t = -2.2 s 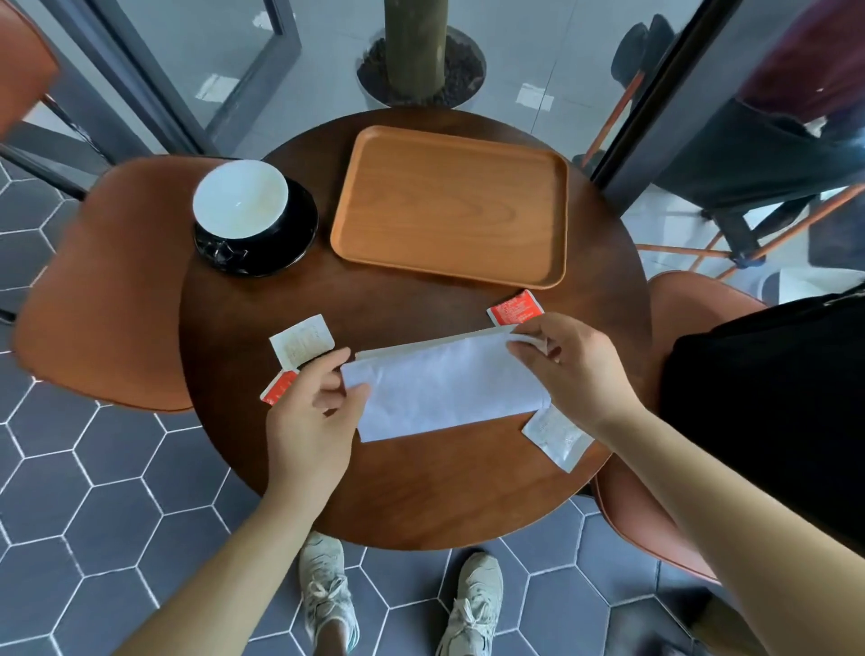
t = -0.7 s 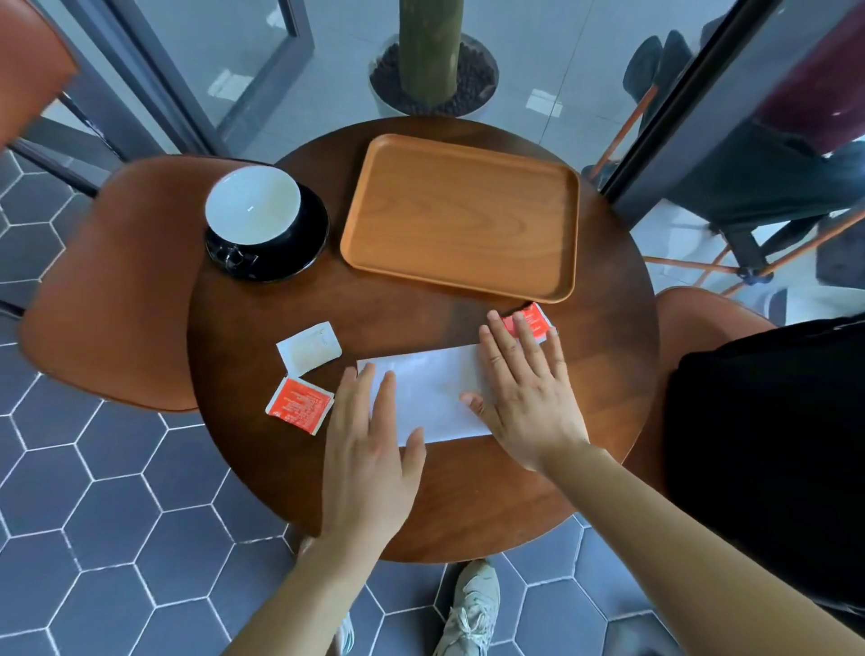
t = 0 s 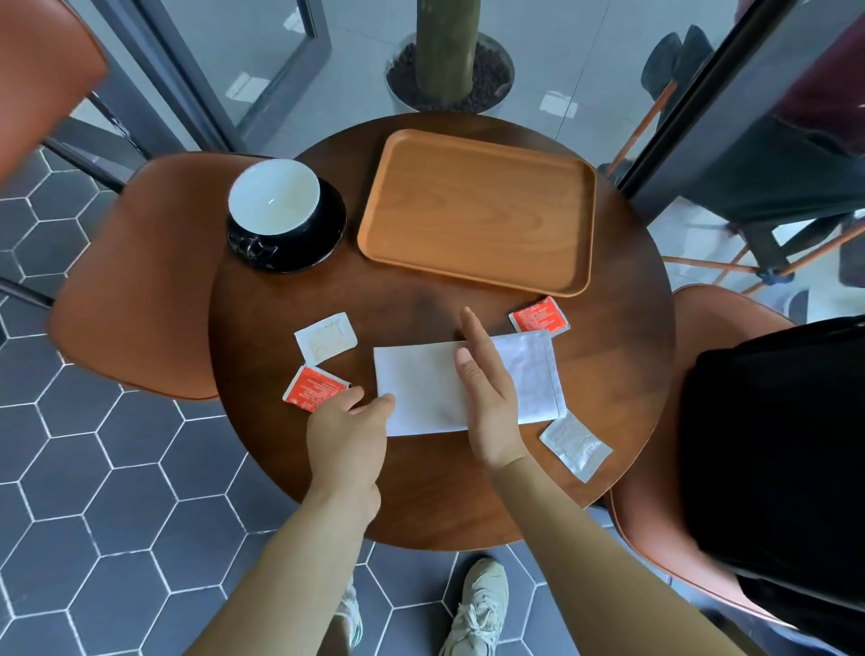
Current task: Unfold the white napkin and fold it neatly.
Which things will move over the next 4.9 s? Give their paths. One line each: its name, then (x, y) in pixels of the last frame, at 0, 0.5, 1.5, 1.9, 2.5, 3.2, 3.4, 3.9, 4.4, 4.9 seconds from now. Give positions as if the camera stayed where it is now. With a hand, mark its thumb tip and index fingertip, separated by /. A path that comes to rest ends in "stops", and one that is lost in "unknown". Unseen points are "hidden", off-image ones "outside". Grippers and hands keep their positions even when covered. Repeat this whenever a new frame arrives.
white cloth napkin: (457, 385) (461, 385) (516, 349) (534, 367) (527, 378) (516, 376) (518, 377) (533, 374) (476, 342) (417, 318)
left hand: (388, 387)/(370, 382) (392, 388)/(396, 389) (555, 385)/(553, 371) (536, 381)/(525, 352) (552, 397)/(518, 338) (493, 382)/(454, 347) (497, 376)/(472, 363) (508, 365)/(514, 352) (473, 368)/(453, 335) (382, 326)/(380, 288)
right hand: (456, 350)/(461, 311) (466, 338)/(464, 306) (537, 331)/(552, 349) (555, 339)/(557, 349) (547, 379)/(542, 340) (548, 368)/(545, 328) (553, 368)/(555, 328) (549, 361)/(541, 307) (513, 342)/(506, 341) (444, 348)/(457, 302)

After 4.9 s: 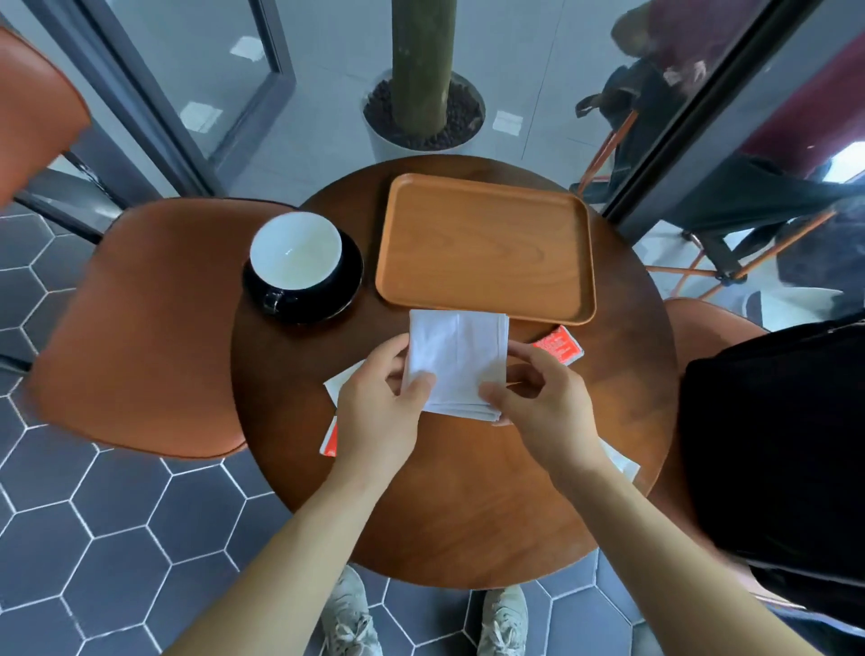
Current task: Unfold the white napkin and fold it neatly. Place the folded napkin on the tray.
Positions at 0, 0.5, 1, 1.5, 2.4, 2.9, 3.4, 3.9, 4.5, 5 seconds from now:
white cloth napkin: (458, 363) (459, 264) (454, 257) (443, 237) (434, 211) stops
brown and white sugar packet: (342, 383) (342, 383) (342, 383) (342, 383) (342, 383) (342, 383) (352, 383) (362, 384) (434, 381) (441, 377)
brown and white sugar packet: (620, 463) (620, 463) (620, 463) (620, 463) (620, 463) (620, 463) (620, 463) (587, 450) (488, 428) (491, 421)
red sugar packet: (331, 440) (331, 440) (331, 440) (331, 440) (331, 440) (331, 440) (331, 440) (361, 441) (440, 440) (449, 430)
red sugar packet: (558, 348) (558, 348) (558, 348) (558, 348) (558, 348) (558, 348) (558, 348) (558, 348) (554, 347) (491, 366)
left hand: (424, 372)/(418, 336) (437, 268)/(423, 234) (445, 280)/(436, 253) (415, 271)/(423, 267) (420, 235)/(422, 222) (419, 246)/(420, 226) (398, 320)/(399, 304) (361, 411)/(343, 363) (436, 438)/(412, 382) (445, 432)/(422, 382)
right hand: (484, 388)/(497, 345) (485, 277)/(498, 242) (478, 276)/(487, 224) (471, 256)/(471, 263) (461, 232)/(461, 240) (463, 233)/(458, 225) (536, 292)/(537, 275) (562, 428)/(587, 394) (544, 389)/(568, 355) (498, 413)/(515, 366)

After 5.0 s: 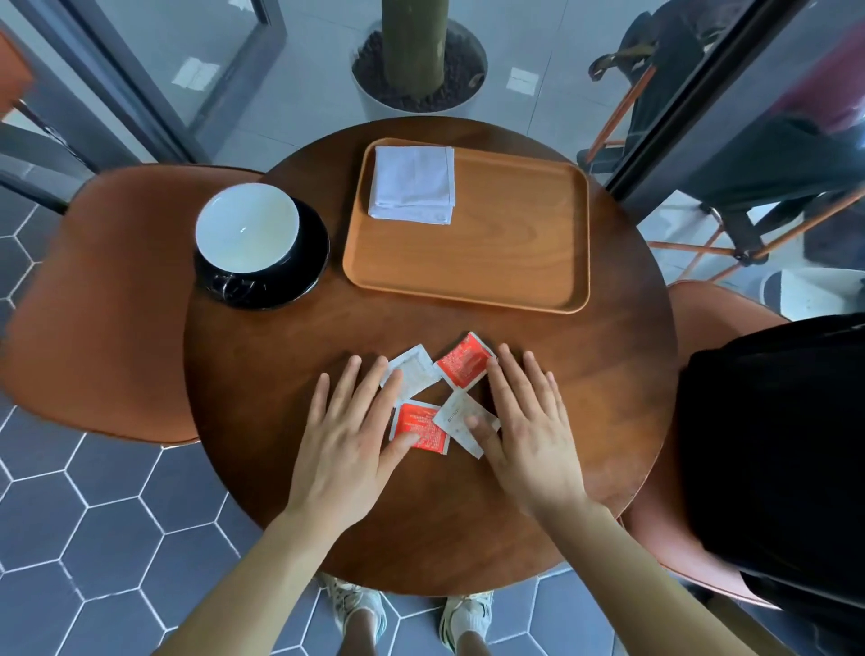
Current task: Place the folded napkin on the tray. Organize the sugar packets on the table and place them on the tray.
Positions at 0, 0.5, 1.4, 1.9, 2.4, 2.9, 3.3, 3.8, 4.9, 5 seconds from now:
brown and white sugar packet: (412, 371) (402, 389) (342, 397) (343, 398) (327, 407) (323, 400) (323, 399) (320, 399) (297, 409) (300, 408)
brown and white sugar packet: (464, 421) (464, 426) (465, 416) (424, 402) (411, 405) (379, 392) (383, 388) (376, 379) (323, 389) (321, 388)
red sugar packet: (465, 361) (440, 373) stops
left hand: (413, 432)/(392, 375) (393, 416)/(386, 375) (326, 401)/(309, 367) (357, 420)/(330, 383) (339, 409)/(332, 381) (337, 419)/(322, 389) (335, 418)/(326, 386) (336, 416)/(326, 392) (330, 455)/(314, 407) (330, 458)/(315, 404)
right hand: (472, 412)/(494, 360) (461, 453)/(475, 404) (474, 428)/(481, 418) (446, 394)/(442, 393) (436, 396)/(431, 386) (402, 379)/(373, 356) (399, 390)/(413, 368) (390, 374)/(379, 360) (322, 388)/(338, 354) (318, 384)/(337, 362)

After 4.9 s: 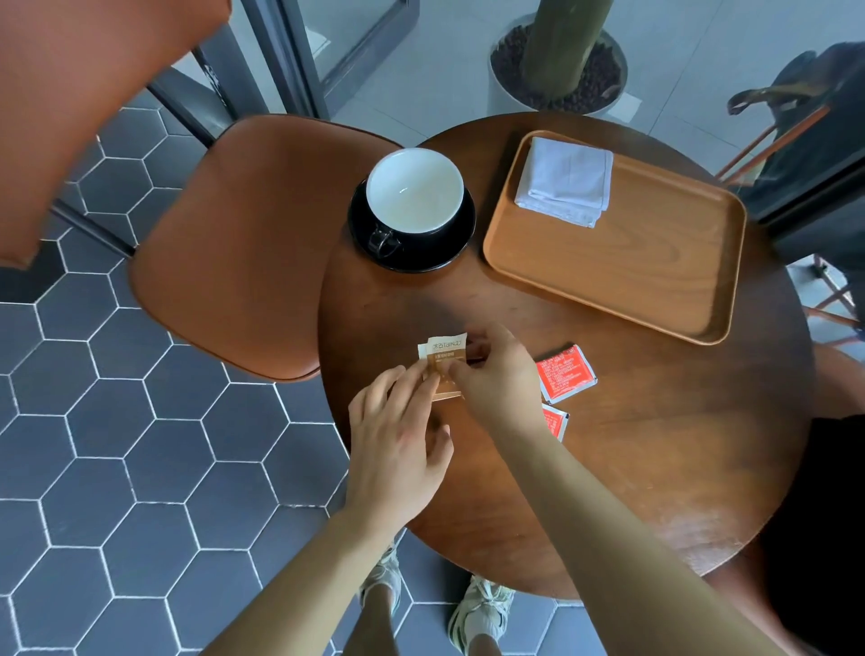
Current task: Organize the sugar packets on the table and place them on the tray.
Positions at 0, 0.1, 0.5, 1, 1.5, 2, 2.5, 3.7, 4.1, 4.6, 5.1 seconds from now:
brown and white sugar packet: (432, 372) (434, 372) (438, 388) (469, 340) (509, 310) (528, 242) (514, 247) stops
brown and white sugar packet: (447, 360) (446, 358) (441, 362) (462, 352) (511, 316) (530, 238) (516, 246) stops
red sugar packet: (564, 373) (564, 373) (564, 373) (564, 373) (564, 373) (564, 373) (564, 373) (564, 377) (623, 374) (615, 396) (624, 409)
left hand: (441, 425)/(433, 375) (440, 428)/(434, 372) (438, 439)/(432, 375) (457, 352)/(450, 326) (462, 337)/(445, 310) (468, 343)/(449, 298) (467, 344)/(449, 299) (529, 398)/(505, 353) (549, 433)/(539, 386) (490, 433)/(502, 394) (524, 422)/(528, 364)
right hand: (446, 358)/(463, 330) (444, 354)/(462, 337) (446, 369)/(434, 369) (471, 361)/(475, 332) (531, 306)/(519, 302) (550, 223)/(548, 226) (535, 238)/(548, 240) (567, 384)/(562, 341) (621, 373)/(626, 368) (610, 412)/(625, 372) (617, 412)/(624, 402)

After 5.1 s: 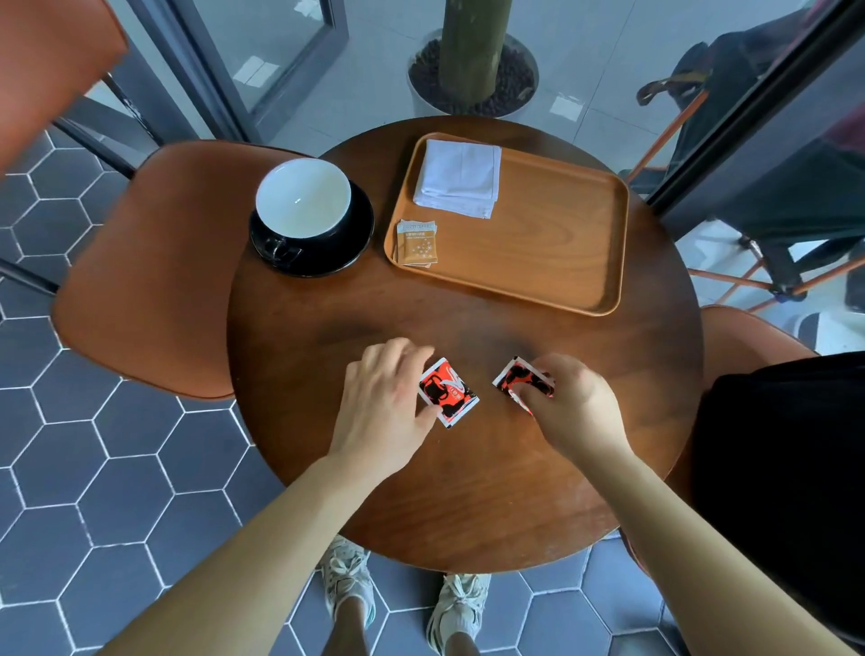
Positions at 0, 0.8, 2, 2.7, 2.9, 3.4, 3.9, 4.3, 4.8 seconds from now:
red sugar packet: (446, 391) (433, 414) (428, 421) (440, 419) (436, 396) (458, 350) (482, 244) (467, 248) (463, 251)
red sugar packet: (523, 383) (488, 404) (439, 409) (447, 411) (436, 399) (454, 352) (477, 245) (463, 248) (459, 251)
left hand: (435, 408)/(432, 351) (411, 413)/(410, 391) (423, 437)/(415, 407) (433, 420)/(424, 410) (417, 404)/(414, 378) (433, 350)/(433, 342) (413, 340)/(399, 301) stops
right hand: (522, 387)/(528, 377) (510, 395)/(512, 385) (446, 417)/(458, 396) (453, 419)/(468, 400) (456, 407)/(467, 395) (469, 349)/(461, 369) (493, 237)/(493, 264) (476, 237)/(482, 244) (473, 250)/(489, 250)

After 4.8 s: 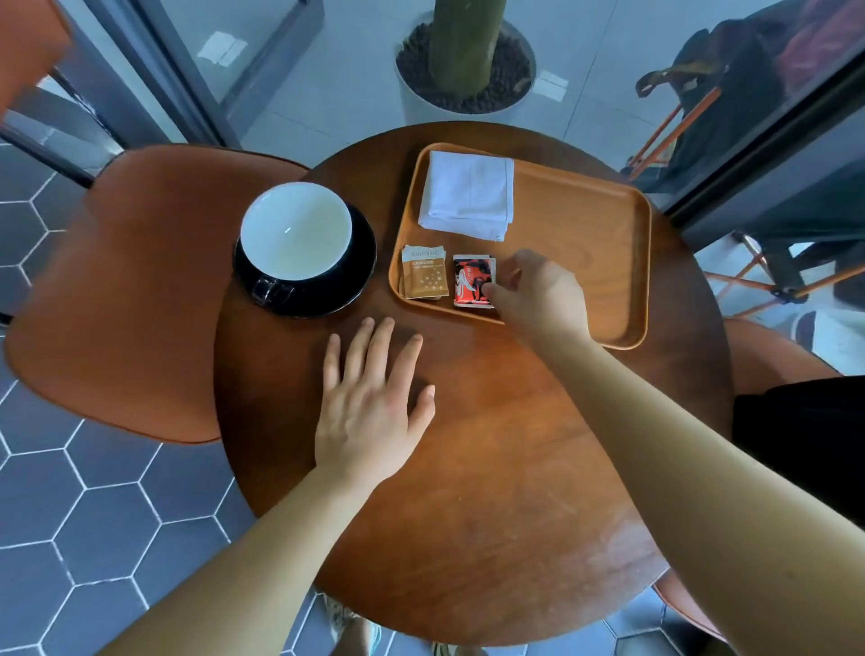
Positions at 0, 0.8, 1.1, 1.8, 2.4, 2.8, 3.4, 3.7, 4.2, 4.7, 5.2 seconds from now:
red sugar packet: (473, 283) (466, 282) (465, 284) (467, 285) (464, 286) (463, 287) (464, 287) (456, 293) (459, 287) (463, 281) (463, 281)
left hand: (423, 381)/(406, 337) (454, 319)/(441, 272) (444, 322)/(432, 287) (446, 322)/(439, 287) (445, 321)/(439, 283) (443, 322)/(440, 281) (443, 322)/(441, 281) (441, 329)/(437, 292) (441, 334)/(438, 296) (436, 329)/(435, 288) (434, 330)/(432, 290)
right hand: (489, 280)/(504, 278) (474, 279)/(489, 261) (477, 281)/(487, 262) (493, 275)/(499, 261) (468, 281)/(478, 245) (459, 279)/(480, 259) (467, 264)/(467, 246) (452, 250)/(441, 241) (432, 251)/(427, 245) (471, 290)/(491, 265) (470, 282)/(487, 261)

